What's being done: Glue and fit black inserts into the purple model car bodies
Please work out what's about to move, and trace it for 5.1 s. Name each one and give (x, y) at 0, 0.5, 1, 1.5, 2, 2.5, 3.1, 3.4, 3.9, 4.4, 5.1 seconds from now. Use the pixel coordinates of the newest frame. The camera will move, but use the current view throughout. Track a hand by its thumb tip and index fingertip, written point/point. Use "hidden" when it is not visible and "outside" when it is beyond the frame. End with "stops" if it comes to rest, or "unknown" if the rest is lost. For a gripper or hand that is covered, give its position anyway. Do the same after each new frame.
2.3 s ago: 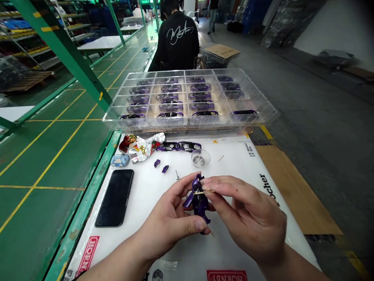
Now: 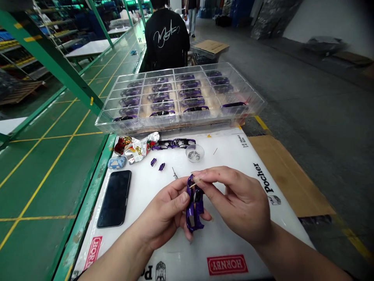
purple model car body: (194, 204) (194, 205) (193, 202) (194, 204) (193, 206) (193, 207) (194, 201) (180, 184) (186, 185) (187, 177) (192, 180)
wooden toothpick: (196, 183) (196, 185) (195, 183) (195, 183) (194, 186) (195, 187) (195, 184) (201, 185) (201, 203) stops
left hand: (190, 193)/(202, 187) (194, 195)/(201, 189) (188, 190)/(200, 183) (190, 196)/(201, 181) (195, 198)/(201, 185) (198, 198)/(200, 184) (204, 213)/(203, 178) (190, 193)/(184, 168) (190, 196)/(189, 168) (179, 180)/(180, 178) (184, 190)/(183, 185)
right hand: (200, 182)/(198, 179) (199, 184)/(198, 180) (200, 180)/(198, 175) (202, 181)/(201, 175) (200, 185)/(199, 179) (200, 186)/(197, 180) (201, 184)/(199, 178) (205, 176)/(201, 175) (196, 174)/(196, 179) (205, 173)/(201, 174) (203, 174)/(206, 168)

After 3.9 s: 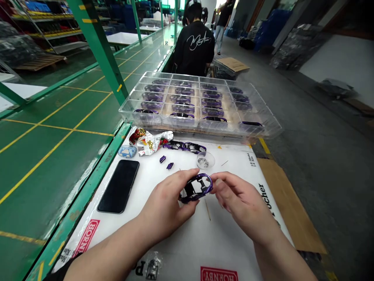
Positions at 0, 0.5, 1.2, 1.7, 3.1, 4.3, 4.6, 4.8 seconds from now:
purple model car body: (196, 188) (201, 180) (206, 184) (207, 187) (201, 181) stops
left hand: (197, 200)/(201, 172) (194, 182)/(192, 180) (197, 192)/(196, 187) (199, 197)/(195, 200) (192, 175)/(184, 181) (192, 176)/(182, 183) (201, 197)/(190, 169) (199, 195)/(193, 172)
right hand: (211, 179)/(206, 184) (222, 180)/(216, 180) (218, 181)/(221, 176) (218, 180)/(221, 179) (210, 181)/(206, 167) (209, 183)/(205, 169) (218, 187)/(212, 170) (219, 188)/(212, 172)

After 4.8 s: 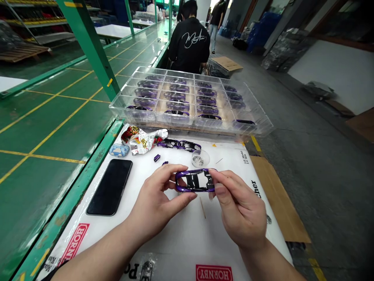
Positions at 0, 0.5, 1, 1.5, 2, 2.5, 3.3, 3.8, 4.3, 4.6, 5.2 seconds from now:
purple model car body: (195, 180) (196, 183) (201, 187) (206, 197) (209, 206) (212, 207) (202, 185) (212, 199) (192, 173) (194, 177) (195, 178)
left hand: (194, 193)/(188, 170) (191, 195)/(190, 174) (199, 203)/(194, 180) (199, 214)/(199, 184) (197, 223)/(201, 188) (201, 225)/(202, 190) (200, 207)/(198, 181) (204, 216)/(214, 201) (193, 193)/(180, 165) (194, 194)/(184, 170) (193, 194)/(185, 171)
right hand: (214, 186)/(207, 171) (215, 186)/(209, 173) (210, 200)/(212, 164) (199, 214)/(207, 183) (199, 223)/(209, 189) (203, 222)/(211, 192) (213, 208)/(219, 168) (217, 205)/(223, 186) (204, 191)/(204, 186) (201, 187)/(197, 185) (199, 188)/(199, 188)

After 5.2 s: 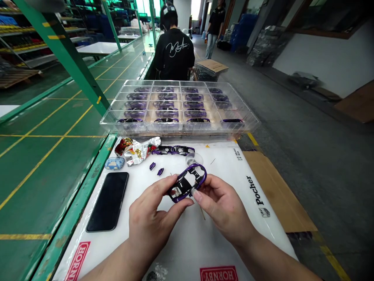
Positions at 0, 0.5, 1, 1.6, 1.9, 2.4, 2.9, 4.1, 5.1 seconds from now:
purple model car body: (188, 183) (187, 183) (189, 184) (191, 187) (189, 187) (191, 190) (191, 191) (192, 193) (199, 196)
left hand: (188, 199)/(177, 177) (186, 197)/(176, 177) (189, 198)/(180, 177) (189, 199)/(183, 181) (186, 198)/(181, 179) (186, 202)/(180, 175) (185, 201)/(181, 183) (188, 207)/(182, 183) (189, 203)/(197, 212)
right hand: (192, 192)/(193, 192) (192, 189)/(192, 189) (200, 183)/(198, 165) (198, 187)/(197, 167) (197, 189)/(197, 169) (201, 200)/(208, 174) (198, 201)/(201, 171) (198, 204)/(204, 174) (203, 194)/(201, 183)

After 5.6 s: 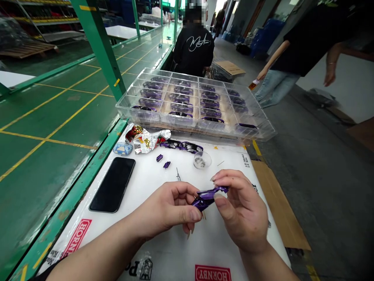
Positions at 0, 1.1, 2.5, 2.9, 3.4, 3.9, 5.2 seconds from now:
purple model car body: (209, 197) (199, 184) (197, 186) (197, 188) (195, 189) (195, 184) (205, 182)
left hand: (207, 215)/(203, 203) (208, 205)/(199, 185) (205, 201)/(194, 186) (210, 205)/(193, 186) (209, 203)/(192, 189) (205, 194)/(198, 187) (206, 202)/(200, 174)
right hand: (215, 193)/(215, 185) (202, 190)/(196, 192) (202, 188)/(194, 194) (201, 189)/(194, 199) (199, 188)/(192, 197) (200, 187)/(191, 195) (217, 177)/(218, 164)

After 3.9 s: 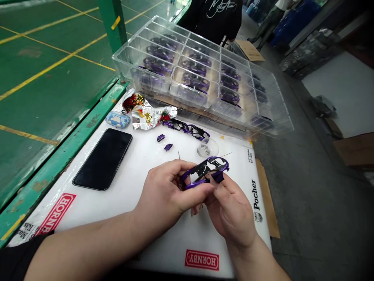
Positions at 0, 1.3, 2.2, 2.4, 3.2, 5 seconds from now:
purple model car body: (204, 173) (214, 172) (212, 169) (212, 170) (215, 176) hidden
left hand: (215, 185)/(206, 176) (213, 194)/(208, 163) (214, 188)/(207, 164) (208, 189)/(208, 161) (200, 183)/(213, 163) unknown
right hand: (211, 178)/(197, 185) (230, 168)/(232, 154) (222, 170)/(225, 156) (232, 169)/(232, 153) (234, 181)/(246, 167) (265, 93)/(268, 97)

